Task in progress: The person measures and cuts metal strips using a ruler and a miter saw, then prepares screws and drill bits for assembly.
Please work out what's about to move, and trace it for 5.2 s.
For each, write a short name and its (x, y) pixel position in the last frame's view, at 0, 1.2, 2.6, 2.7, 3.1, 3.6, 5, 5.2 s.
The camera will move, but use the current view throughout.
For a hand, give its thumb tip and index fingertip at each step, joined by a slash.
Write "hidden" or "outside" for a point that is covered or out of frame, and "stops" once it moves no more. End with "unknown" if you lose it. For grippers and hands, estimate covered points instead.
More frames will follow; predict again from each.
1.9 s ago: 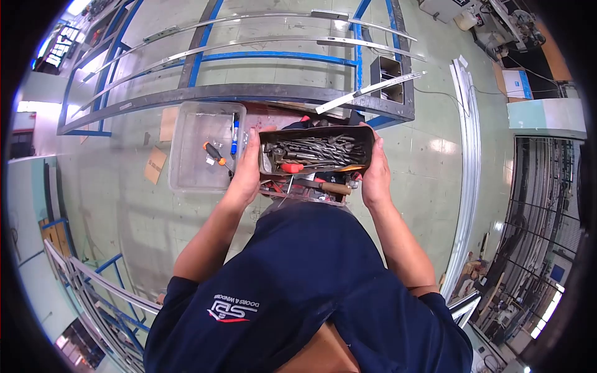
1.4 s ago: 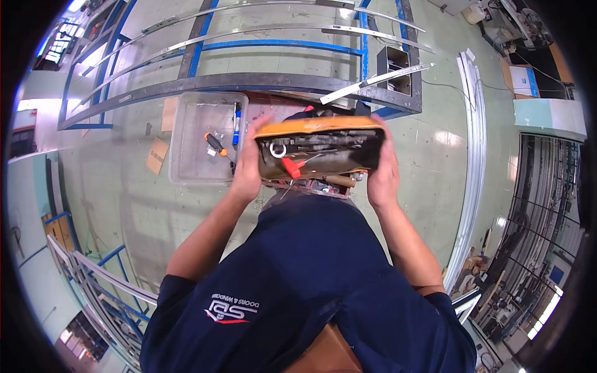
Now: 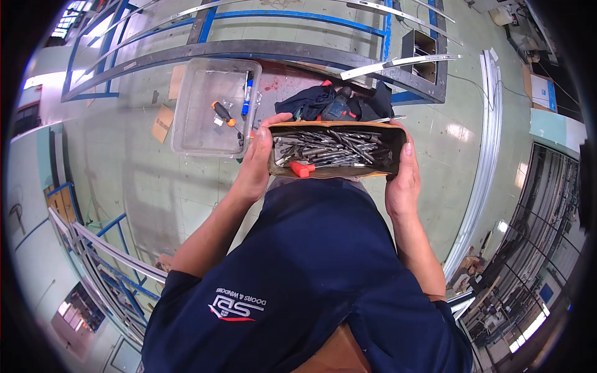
orange box of drill bits: (336, 150) (325, 163) (342, 156) (344, 155) (344, 155) (338, 155) (326, 162) (325, 161)
red T-handle hex key: (301, 169) (308, 183) (394, 166) (392, 159) (411, 171) hidden hidden hidden
left hand: (257, 124)/(291, 117) (290, 142)/(300, 131) (284, 124)/(308, 124) (285, 123)/(308, 124) (285, 122)/(308, 122) (289, 120)/(314, 126) (309, 131)/(316, 123) (306, 129)/(319, 129)
right hand: (412, 142)/(392, 122) (357, 166)/(356, 161) (389, 164)/(394, 153) (384, 164)/(387, 149) (406, 175)/(402, 158) (368, 150)/(377, 128) (334, 148)/(329, 137) (338, 150)/(333, 141)

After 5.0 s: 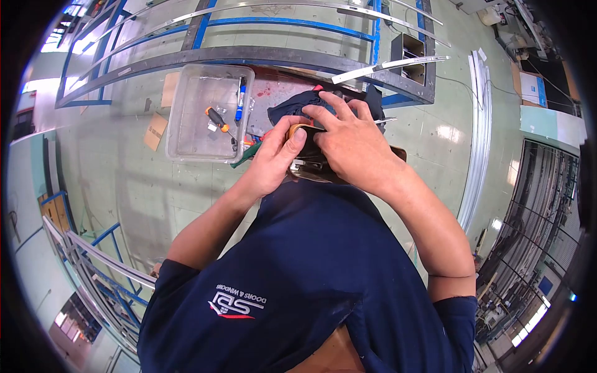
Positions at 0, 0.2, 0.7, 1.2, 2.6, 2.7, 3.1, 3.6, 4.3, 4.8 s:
orange box of drill bits: (322, 160) (320, 160) (330, 163) (328, 159) (328, 141) (328, 145) (329, 151) (323, 148) (272, 118) (274, 107)
red T-handle hex key: hidden hidden hidden hidden (374, 147) (374, 149) (371, 163) (364, 155) (287, 98) (284, 88)
steel drill bit: hidden hidden hidden hidden (419, 121) (422, 128) (436, 133) (434, 141) (349, 136) (316, 137)
left hand: (304, 130)/(310, 124) (301, 129)/(314, 130) (299, 125)/(318, 136) (303, 121)/(318, 135) (267, 112)/(295, 121) (268, 114)/(299, 124) (275, 120)/(303, 130) (270, 121)/(297, 127) (262, 138)/(268, 134) (270, 129)/(284, 130)
right hand: (329, 147)/(323, 137) (333, 149)/(327, 141) (345, 159)/(343, 156) (341, 153)/(338, 147) (443, 107)/(434, 100) (445, 115)/(436, 110) (444, 134)/(437, 121) (440, 139)/(431, 118) (422, 157)/(414, 163) (331, 147)/(328, 139)

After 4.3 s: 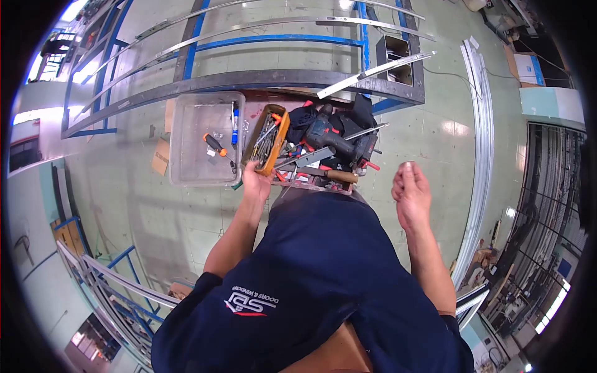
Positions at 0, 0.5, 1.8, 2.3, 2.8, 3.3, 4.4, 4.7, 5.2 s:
steel drill bit: (325, 156) (301, 157) hidden (395, 117) (374, 100) (340, 104) (408, 215) (414, 220) (418, 170)
cordless drill: (326, 133) (326, 133) (366, 184) (381, 207) (376, 196) (355, 189) (407, 248) (415, 247) (432, 198)
small metal bracket: (211, 152) (211, 152) (211, 152) (211, 152) (211, 152) (211, 152) (203, 148) (201, 147) (312, 208)
left hand: (256, 160)/(262, 155) (263, 151)/(277, 150) (314, 95)/(329, 104) (379, 88)/(400, 116) (364, 79)/(381, 103) (345, 130)/(341, 135) (213, 162)/(212, 159) (200, 145)/(197, 146) (311, 210)/(312, 211)
right hand: (407, 164)/(399, 171) (317, 165)/(313, 157) (356, 200)/(362, 172) (365, 193)/(380, 188) (365, 185)/(371, 177) (352, 184)/(359, 172) (390, 250)/(394, 249) (399, 252)/(403, 251) (434, 212)/(435, 204)

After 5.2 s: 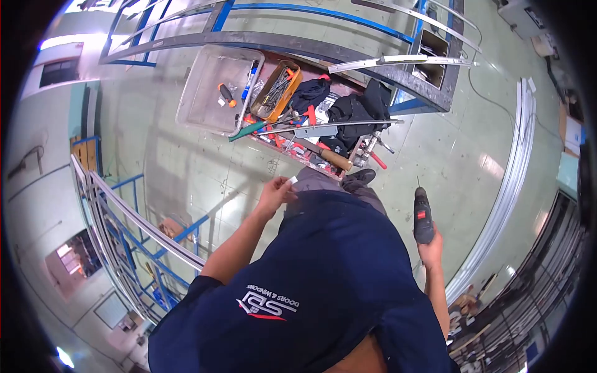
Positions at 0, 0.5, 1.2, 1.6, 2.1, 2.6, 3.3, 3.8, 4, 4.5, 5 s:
steel drill bit: (418, 181) (445, 183) (482, 151) hidden hidden hidden hidden hidden hidden hidden hidden
cordless drill: (423, 217) (448, 218) (504, 170) (425, 120) (337, 111) (334, 103) (356, 98) stops
small metal bracket: (293, 180) (383, 145) (424, 136) (352, 218) (317, 227) (325, 238) (339, 232) (316, 217) (325, 217) (295, 223) hidden
left hand: (290, 181)/(292, 183) (381, 144)/(381, 150) (419, 140)/(418, 144) (351, 222)/(354, 224) (316, 230)/(321, 231) (324, 240)/(329, 240) (337, 233)/(345, 234) (315, 218)/(321, 218) (325, 218)/(327, 217) (294, 222)/(296, 219) (245, 220)/(248, 218)
right hand: (419, 232)/(424, 225) (437, 228)/(443, 228) (506, 188)/(503, 179) (447, 154)/(438, 143) (344, 135)/(340, 114) (336, 133)/(334, 110) (365, 211)/(356, 203) (362, 228)/(368, 217) (349, 224)/(355, 214) (309, 223)/(314, 212) (244, 194)/(249, 186)

